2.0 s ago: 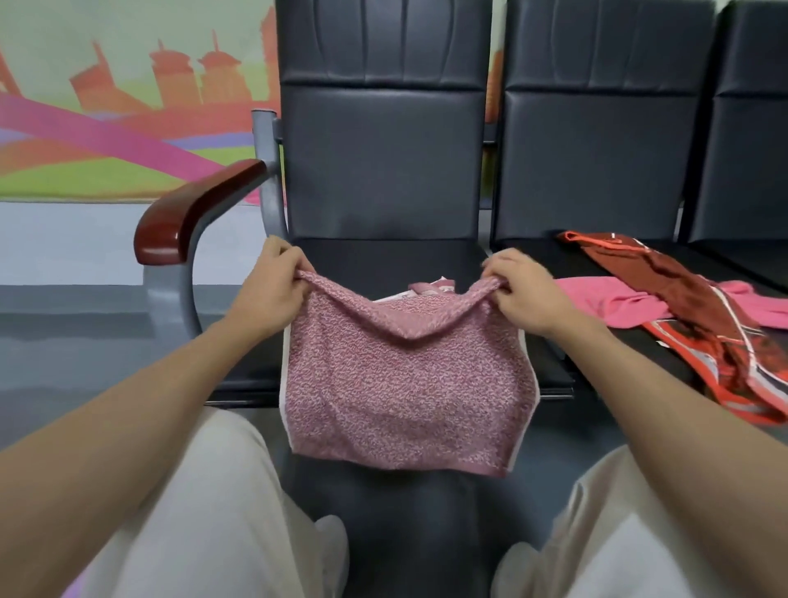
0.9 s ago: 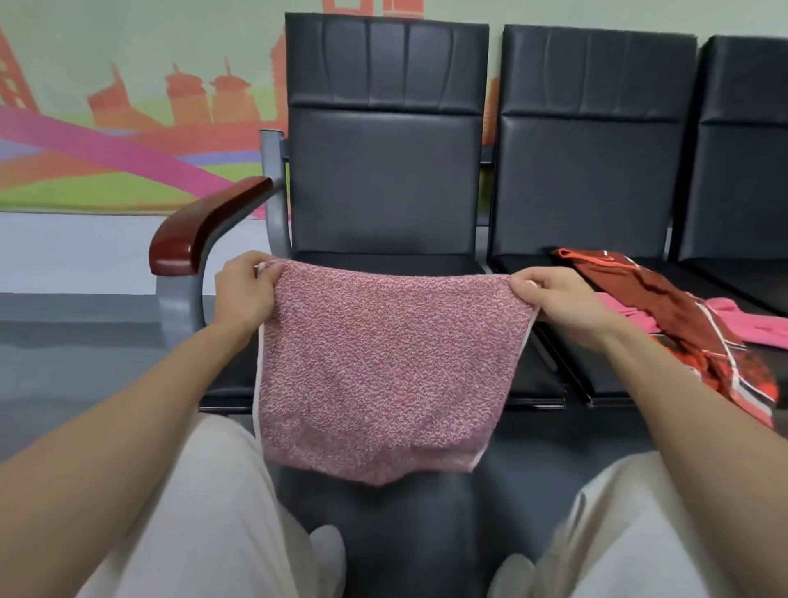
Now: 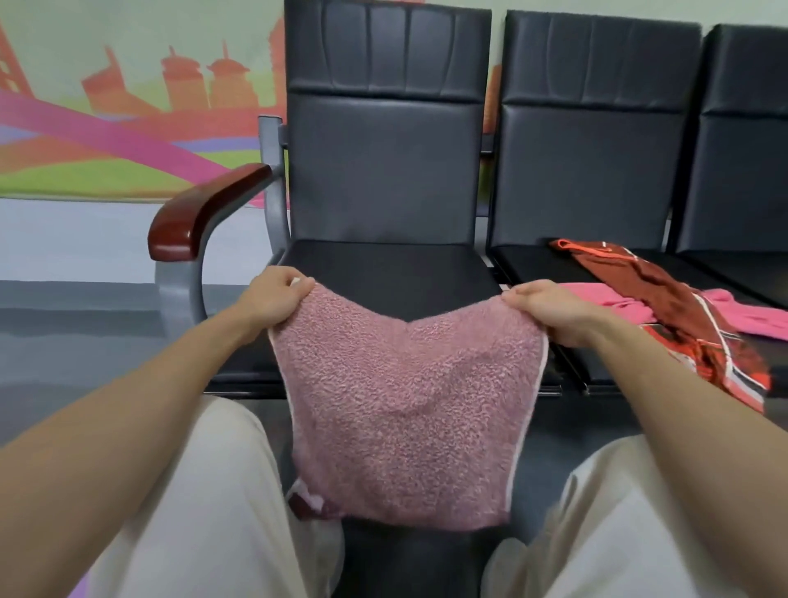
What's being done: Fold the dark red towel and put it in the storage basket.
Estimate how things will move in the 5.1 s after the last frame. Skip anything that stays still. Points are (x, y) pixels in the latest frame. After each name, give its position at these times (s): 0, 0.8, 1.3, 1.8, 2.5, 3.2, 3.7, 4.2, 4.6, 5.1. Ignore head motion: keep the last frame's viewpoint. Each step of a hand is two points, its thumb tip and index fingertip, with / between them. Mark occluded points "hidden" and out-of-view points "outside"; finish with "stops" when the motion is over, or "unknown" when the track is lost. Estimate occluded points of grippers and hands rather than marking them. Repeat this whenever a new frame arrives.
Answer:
speckled dark red and white towel: (406, 413) (401, 382) (390, 370) (384, 391) (392, 371) (388, 383) (391, 387) (391, 392) (390, 393) (400, 394)
left hand: (314, 276)/(316, 294) (294, 273)/(293, 263) (275, 273)/(279, 282) (287, 300)/(284, 303) (311, 280)/(299, 276) (292, 294)/(286, 291) (285, 298)/(281, 300) (283, 291)/(270, 302) (279, 288)/(289, 284) (294, 285)/(282, 296)
right hand: (497, 304)/(498, 323) (513, 285)/(518, 286) (524, 282)/(519, 279) (497, 313)/(501, 308) (530, 280)/(519, 288) (500, 288)/(502, 292) (500, 315)/(513, 306) (502, 324)/(508, 317) (498, 331)/(502, 336) (510, 351)/(520, 327)

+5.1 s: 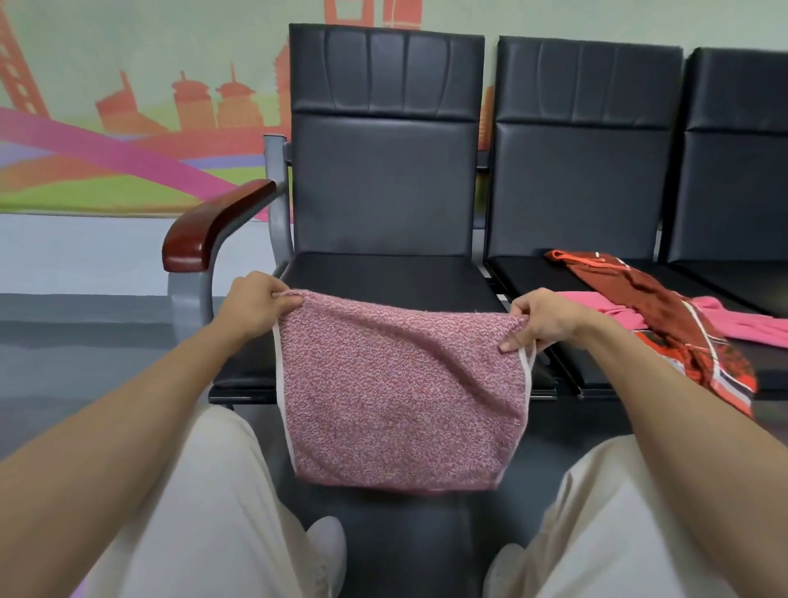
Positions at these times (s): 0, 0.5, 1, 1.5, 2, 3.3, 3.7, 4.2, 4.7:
speckled dark red and white towel: (401, 397) (394, 391) (387, 383) (398, 345) (393, 326) (395, 310) (406, 316) (408, 310) (410, 316)
left hand: (300, 294)/(289, 304) (292, 293)/(292, 287) (286, 284)/(284, 288) (307, 251)/(309, 254) (338, 282)/(337, 259) (335, 329)/(321, 332) (311, 336)/(317, 324) (325, 259)/(326, 263) (346, 267)/(343, 265)
right hand: (506, 355)/(515, 332) (508, 326)/(504, 326) (496, 305)/(500, 299) (472, 253)/(476, 261) (441, 281)/(447, 258) (481, 338)/(482, 331) (486, 344)/(505, 337) (486, 270)/(481, 274) (472, 281)/(468, 284)

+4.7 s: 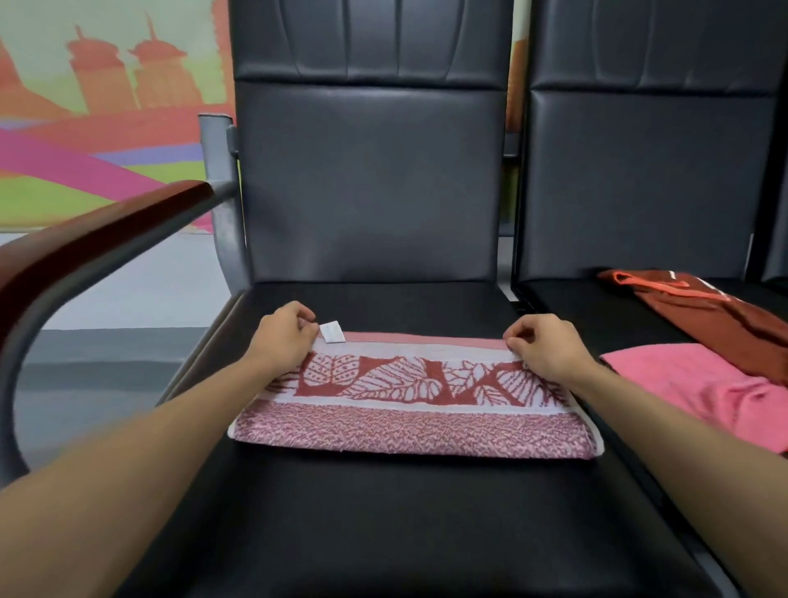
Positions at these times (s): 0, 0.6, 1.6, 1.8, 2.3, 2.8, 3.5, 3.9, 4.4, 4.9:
speckled dark red and white towel: (415, 395) (411, 446) outside outside (586, 544) (542, 551) (481, 550) (497, 573) (469, 518) (466, 533)
left hand: (313, 317)/(310, 312) (302, 430)/(305, 420) (365, 369)/(368, 366) (490, 360)/(478, 342) (574, 410)/(587, 418) (470, 470)/(458, 467) (382, 543)/(413, 477) (389, 449)/(403, 421) (398, 403)/(401, 404) (402, 446)/(382, 438)
right hand: (512, 335)/(504, 340) (491, 418)/(464, 405) (598, 433)/(585, 436) (633, 435)/(625, 444) (660, 435)/(646, 441) (554, 458)/(538, 461) (512, 593)/(501, 503) (532, 517)/(519, 465) (507, 445)/(509, 455) (513, 523)/(498, 464)

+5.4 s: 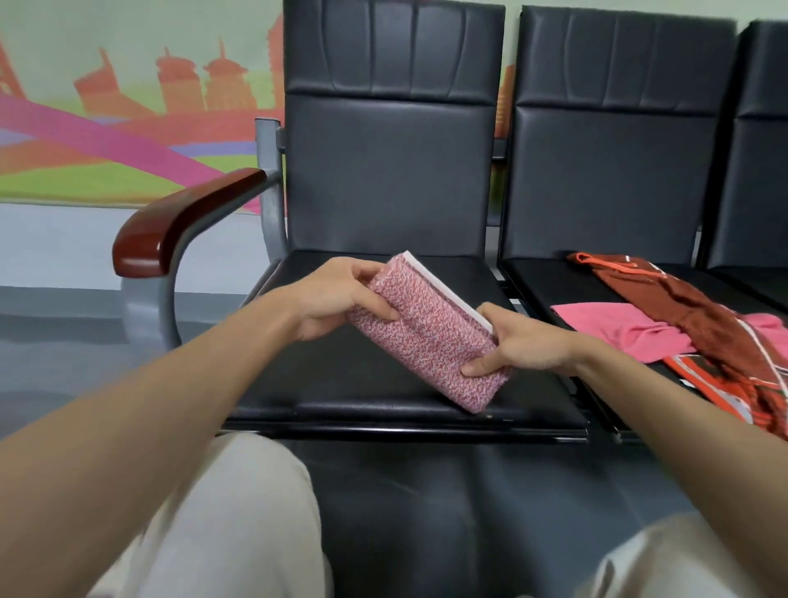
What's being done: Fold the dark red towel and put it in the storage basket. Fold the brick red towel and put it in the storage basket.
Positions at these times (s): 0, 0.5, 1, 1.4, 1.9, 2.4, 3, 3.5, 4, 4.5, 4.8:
speckled dark red and white towel: (428, 330) outside outside outside outside hidden hidden hidden hidden hidden hidden
brick red towel with leaf border: (702, 327) (702, 327) (702, 327) (702, 327) (702, 327) (702, 327) (719, 325) (604, 296) (409, 327) (408, 340) (423, 329)
left hand: (391, 324)/(408, 288) (40, 309)/(48, 332) outside outside (174, 390)/(187, 378) (500, 315)/(507, 315) (616, 343)/(630, 343) (552, 233)/(573, 277) (371, 317)/(394, 306) (398, 336)/(393, 335) (410, 296)/(414, 291)
right hand: (467, 378)/(463, 340) (121, 370)/(132, 379) outside outside (220, 382)/(228, 386) (584, 341)/(573, 344) (730, 351)/(731, 354) (577, 266)/(574, 280) (440, 322)/(443, 341) (437, 347)/(452, 354) (490, 272)/(466, 279)

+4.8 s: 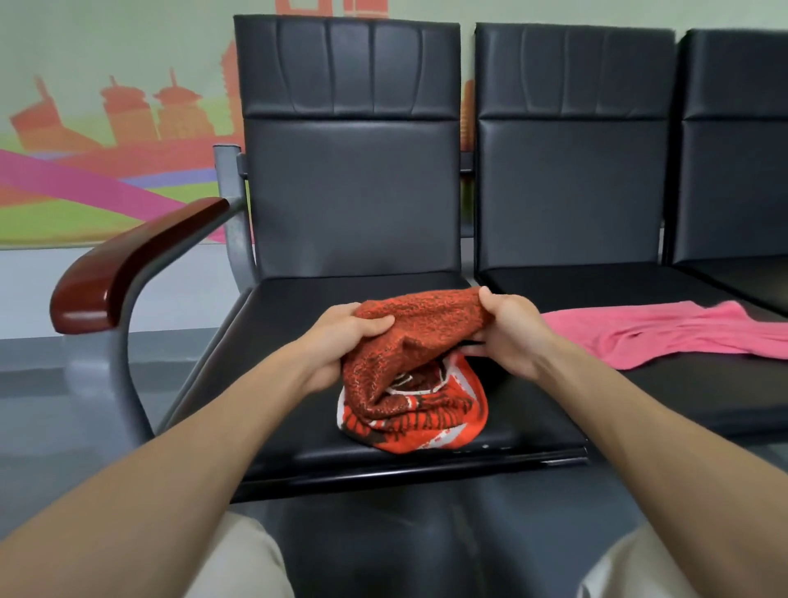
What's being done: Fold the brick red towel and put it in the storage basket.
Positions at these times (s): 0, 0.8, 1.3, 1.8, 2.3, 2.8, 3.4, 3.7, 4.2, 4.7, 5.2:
brick red towel with leaf border: (412, 364) (423, 387) (429, 394) (428, 379) (407, 412) (399, 413) (410, 447) (400, 479) (378, 528) (435, 594) outside
left hand: (395, 324)/(398, 317) (361, 354)/(392, 347) (447, 322)/(430, 322) (337, 307)/(349, 296) (340, 332)/(336, 331) (294, 293)/(315, 309) (281, 291)/(282, 299) (207, 277)/(191, 279) (144, 286)/(162, 288) (216, 412)/(196, 407) (240, 424)/(230, 433)
right hand: (475, 291)/(451, 300) (496, 333)/(483, 314) (454, 328)/(449, 298) (525, 321)/(515, 299) (487, 389)/(508, 373) (533, 278)/(518, 285) (527, 316)/(527, 320) (550, 272)/(562, 282) (564, 318)/(549, 281) (565, 300)/(602, 332) (531, 386)/(538, 400)

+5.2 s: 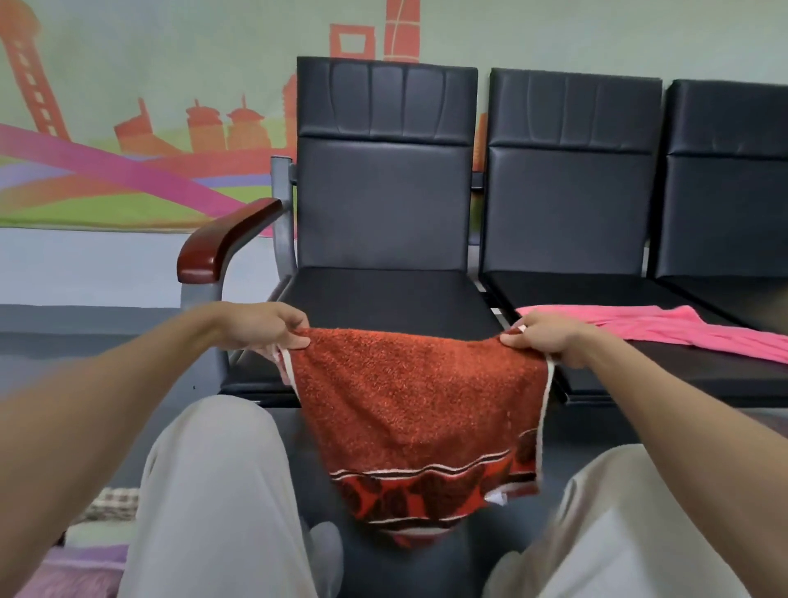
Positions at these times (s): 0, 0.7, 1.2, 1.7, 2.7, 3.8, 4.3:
brick red towel with leaf border: (421, 419) (406, 396) (390, 403) (399, 377) (386, 380) (406, 337) (403, 321)
left hand: (305, 345)/(299, 348) (303, 326)/(304, 315) (296, 305)/(291, 310) (292, 273)/(291, 280) (277, 282)/(271, 275) (348, 287)/(344, 261) (347, 351)/(341, 347)
right hand: (502, 342)/(507, 353) (502, 328)/(508, 316) (507, 321)/(509, 339) (516, 278)/(507, 289) (498, 304)/(508, 293) (453, 285)/(465, 269) (469, 334)/(472, 333)

